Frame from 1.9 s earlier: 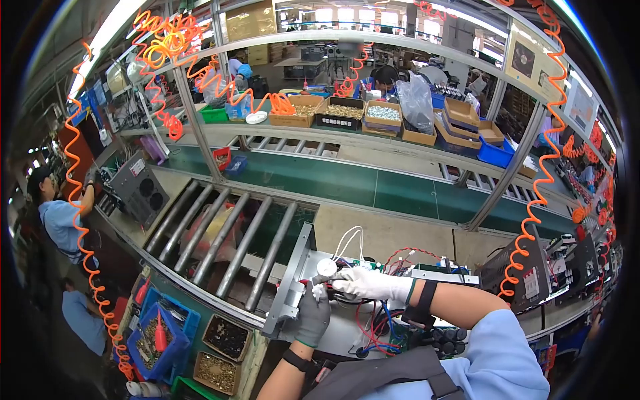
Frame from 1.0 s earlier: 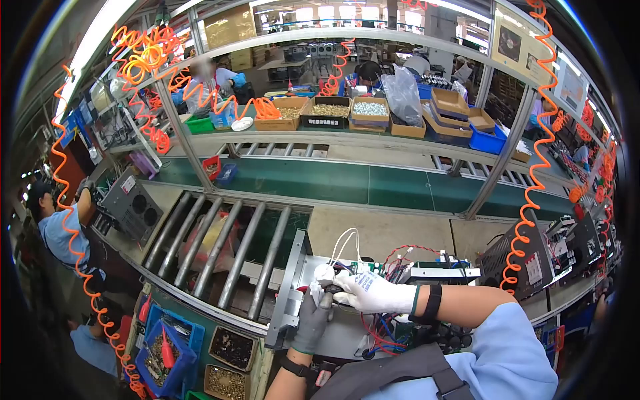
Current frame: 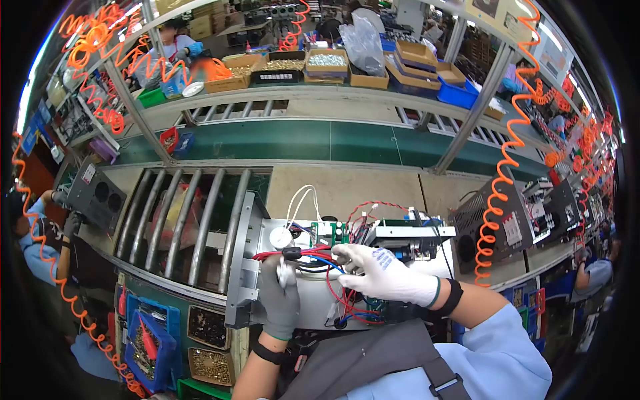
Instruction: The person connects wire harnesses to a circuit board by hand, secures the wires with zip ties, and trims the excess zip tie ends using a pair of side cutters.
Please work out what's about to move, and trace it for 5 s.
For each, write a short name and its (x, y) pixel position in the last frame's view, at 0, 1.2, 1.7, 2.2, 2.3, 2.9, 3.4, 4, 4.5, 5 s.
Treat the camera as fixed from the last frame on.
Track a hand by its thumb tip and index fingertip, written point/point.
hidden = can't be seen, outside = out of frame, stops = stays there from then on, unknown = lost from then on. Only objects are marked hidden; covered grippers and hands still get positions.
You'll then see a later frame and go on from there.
bunch of white zip ties: (284, 272) (302, 255) (323, 279) (343, 281) (349, 280) (351, 307) (279, 264) (293, 268) (322, 300) (309, 297)
red and blue wire harness: (315, 256) (322, 252) (329, 264) (338, 262) (335, 262) (332, 283) (313, 260) (316, 255) (318, 258) (322, 260)
left hand: (294, 269)/(281, 256) (314, 254)/(318, 264) (314, 284)/(326, 262) (358, 286)/(350, 287) (359, 285)/(352, 286) (347, 315)/(335, 309) (287, 260)/(283, 251) (300, 264)/(290, 257) (329, 303)/(334, 315) (315, 290)/(317, 276)
right hand: (344, 278)/(338, 248) (346, 254)/(341, 265) (347, 258)/(347, 258) (367, 311)/(369, 276) (360, 324)/(365, 289) (364, 304)/(357, 285) (321, 268)/(328, 256) (326, 248)/(328, 246) (325, 251)/(323, 270) (345, 258)/(332, 268)

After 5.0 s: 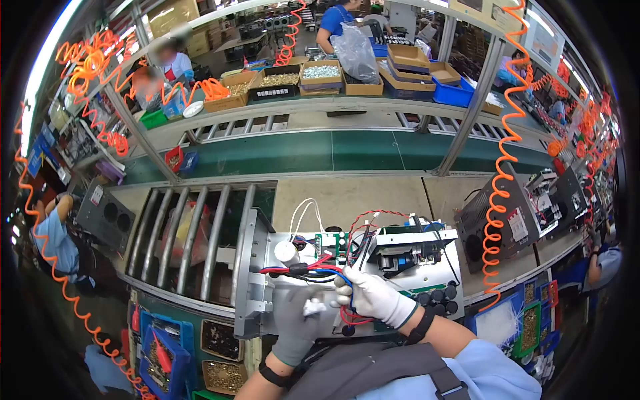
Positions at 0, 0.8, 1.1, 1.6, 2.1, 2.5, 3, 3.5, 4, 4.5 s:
bunch of white zip ties: (313, 307) (321, 285) (330, 301) (347, 301) (329, 322) (304, 315) (289, 283) (287, 282) (270, 292) (276, 289)
red and blue wire harness: (326, 270) (332, 271) (337, 272) (339, 273) (326, 271) (326, 271) (312, 269) (312, 270) stops
white zip tie: hidden hidden hidden hidden hidden (332, 275) (300, 278) (297, 276) (293, 278) (302, 278)
left hand: (319, 300)/(320, 286) (315, 291)/(316, 269) (331, 303)/(328, 298) (352, 301)/(348, 309) (330, 329)/(336, 321) (303, 317)/(307, 301) (305, 283)/(308, 283) (301, 280)/(301, 282) (291, 288)/(298, 288) (299, 286)/(302, 291)
right hand: (348, 267)/(336, 278) (344, 259)/(331, 270) (364, 322)/(363, 298) (374, 318)/(379, 306) (330, 322)/(324, 311) (348, 279)/(341, 267) (304, 283)/(301, 268) (306, 280)/(297, 266) (309, 282)/(297, 265) (309, 287)/(297, 267)

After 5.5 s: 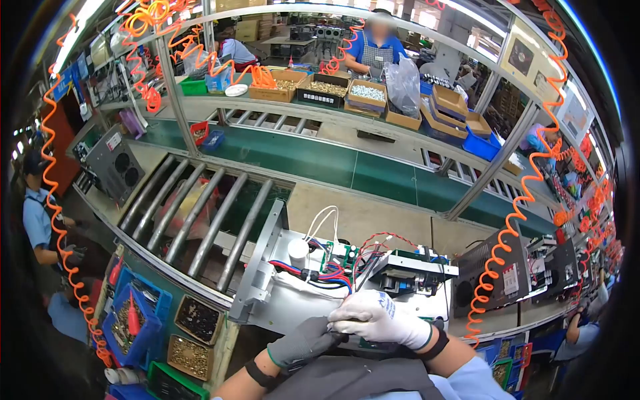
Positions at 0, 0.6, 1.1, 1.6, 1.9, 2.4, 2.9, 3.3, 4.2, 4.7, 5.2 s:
bunch of white zip ties: (332, 326) (305, 298) (320, 299) (319, 297) (318, 298) (331, 292) (339, 328) (309, 323) (329, 346) (334, 346) (338, 343)
white zip tie: hidden (330, 261) (333, 286) (335, 287) (334, 288) (361, 280) (336, 281) stops
left hand: (340, 330)/(342, 327) (324, 301)/(327, 304) (330, 293)/(326, 287) (330, 297)/(327, 292) (329, 299)/(329, 289) (321, 295)/(339, 269) (338, 329)/(352, 303) (330, 329)/(335, 318) (346, 342)/(347, 331) (348, 345)/(345, 340) (349, 345)/(356, 324)
right hand: (340, 330)/(332, 319) (343, 279)/(334, 268) (341, 289)/(337, 279) (347, 283)/(342, 277) (340, 288)/(336, 282) (353, 300)/(346, 297) (348, 334)/(343, 320) (388, 314)/(381, 313) (365, 339)/(359, 327) (363, 334)/(358, 327) (361, 342)/(356, 335)

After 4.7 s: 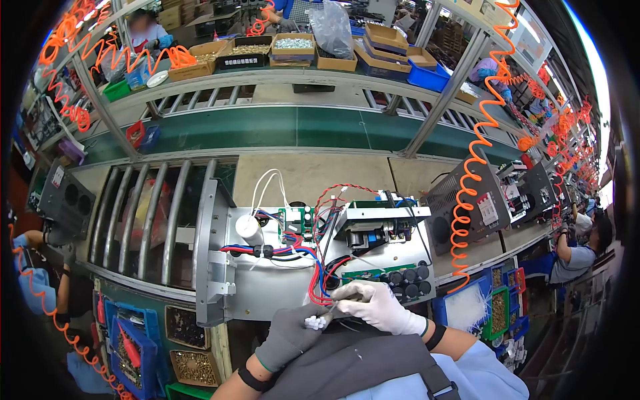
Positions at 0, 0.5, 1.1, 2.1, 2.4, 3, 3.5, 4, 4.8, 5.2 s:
bunch of white zip ties: (315, 323) (318, 319) (325, 307) (314, 206) (320, 244) (328, 248) (339, 243) (336, 241) (316, 233) (311, 227)
white zip tie: hidden hidden hidden (335, 202) (324, 208) (325, 229) (325, 227) stops
twisted red and black wire: (338, 186) (338, 186) (338, 186) (331, 186) (310, 172) (322, 183) (321, 178) (326, 181) (312, 168) (318, 167)
left hand: (329, 318)/(325, 313) (331, 319)/(332, 295) (326, 312)/(336, 291) (332, 200)/(326, 206) (332, 242)/(333, 254) (335, 243)/(330, 259) (339, 249)/(332, 251) (342, 244)/(331, 248) (326, 235)/(318, 239) (325, 223)/(325, 232)
right hand: (342, 304)/(334, 297) (341, 314)/(334, 307) (352, 318)/(341, 307) (350, 188)/(345, 195) (329, 191)/(319, 199) (325, 218)/(325, 220) (329, 216)/(330, 219) (329, 219)/(331, 219) (317, 204)/(318, 202) (322, 208)/(318, 214)

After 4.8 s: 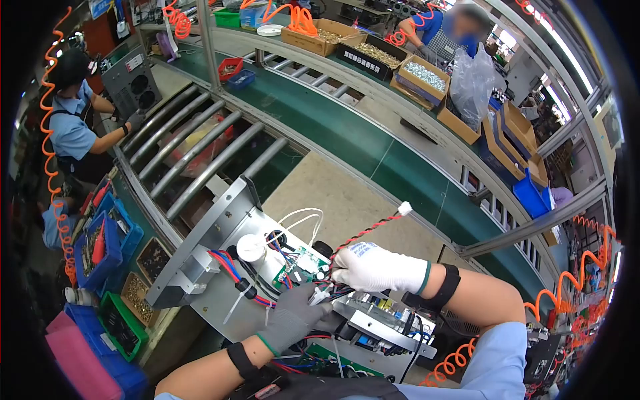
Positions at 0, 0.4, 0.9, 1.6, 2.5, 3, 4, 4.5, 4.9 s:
bunch of white zip ties: (319, 296) (316, 292) (320, 296) (333, 310) (257, 357) (253, 356) hidden hidden hidden
white zip tie: hidden hidden hidden hidden hidden (258, 360) (302, 334) (298, 331) (303, 336)
twisted red and black wire: (362, 233) (369, 238) (367, 233) (394, 247) (373, 249) stops
left hand: (326, 306)/(317, 302) (331, 300)/(326, 305) (331, 302)/(320, 309) (332, 316)/(324, 307) (278, 374)/(299, 363) (262, 361)/(278, 361) (285, 328)/(283, 322) (285, 321)/(286, 323) (284, 321)/(283, 322)
right hand: (338, 276)/(342, 271) (340, 284)/(333, 284) (339, 290)/(333, 287) (341, 299)/(335, 299) (261, 387)/(263, 375) (258, 390)/(256, 379) (304, 353)/(309, 339) (299, 343)/(308, 338) (306, 350)/(311, 351)

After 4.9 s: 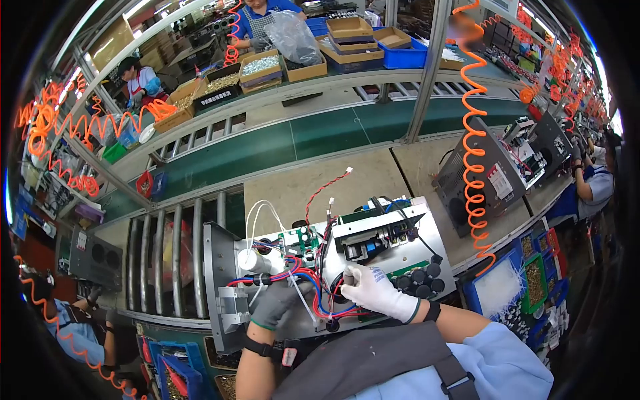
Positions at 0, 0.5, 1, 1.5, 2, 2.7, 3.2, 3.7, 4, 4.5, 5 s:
bunch of white zip ties: hidden hidden hidden hidden hidden (295, 322) (346, 353) (330, 353) (320, 352) (317, 321) (317, 338)
white zip tie: (335, 285) (332, 281) (343, 281) (330, 288) (321, 286) (311, 302) (326, 301) (341, 299) stops
white zip tie: hidden hidden hidden hidden hidden hidden hidden (376, 321) (342, 343) (333, 322) (336, 336)
left hand: (310, 285)/(312, 287) (312, 282)/(320, 279) (328, 282)/(327, 282) (330, 283)/(329, 283) (328, 288)/(326, 285) (305, 322)/(308, 318) (353, 358)/(357, 356) (321, 339)/(324, 340) (332, 356)/(337, 347) (324, 327)/(329, 326) (329, 339)/(328, 332)
right hand: (343, 290)/(349, 288) (339, 281)/(333, 275) (349, 283)/(342, 277) (337, 286)/(343, 280) (328, 287)/(325, 281) (343, 308)/(329, 295) (349, 353)/(343, 346) (385, 314)/(386, 316) (351, 336)/(351, 334) (342, 326)/(340, 318) (346, 337)/(346, 330)

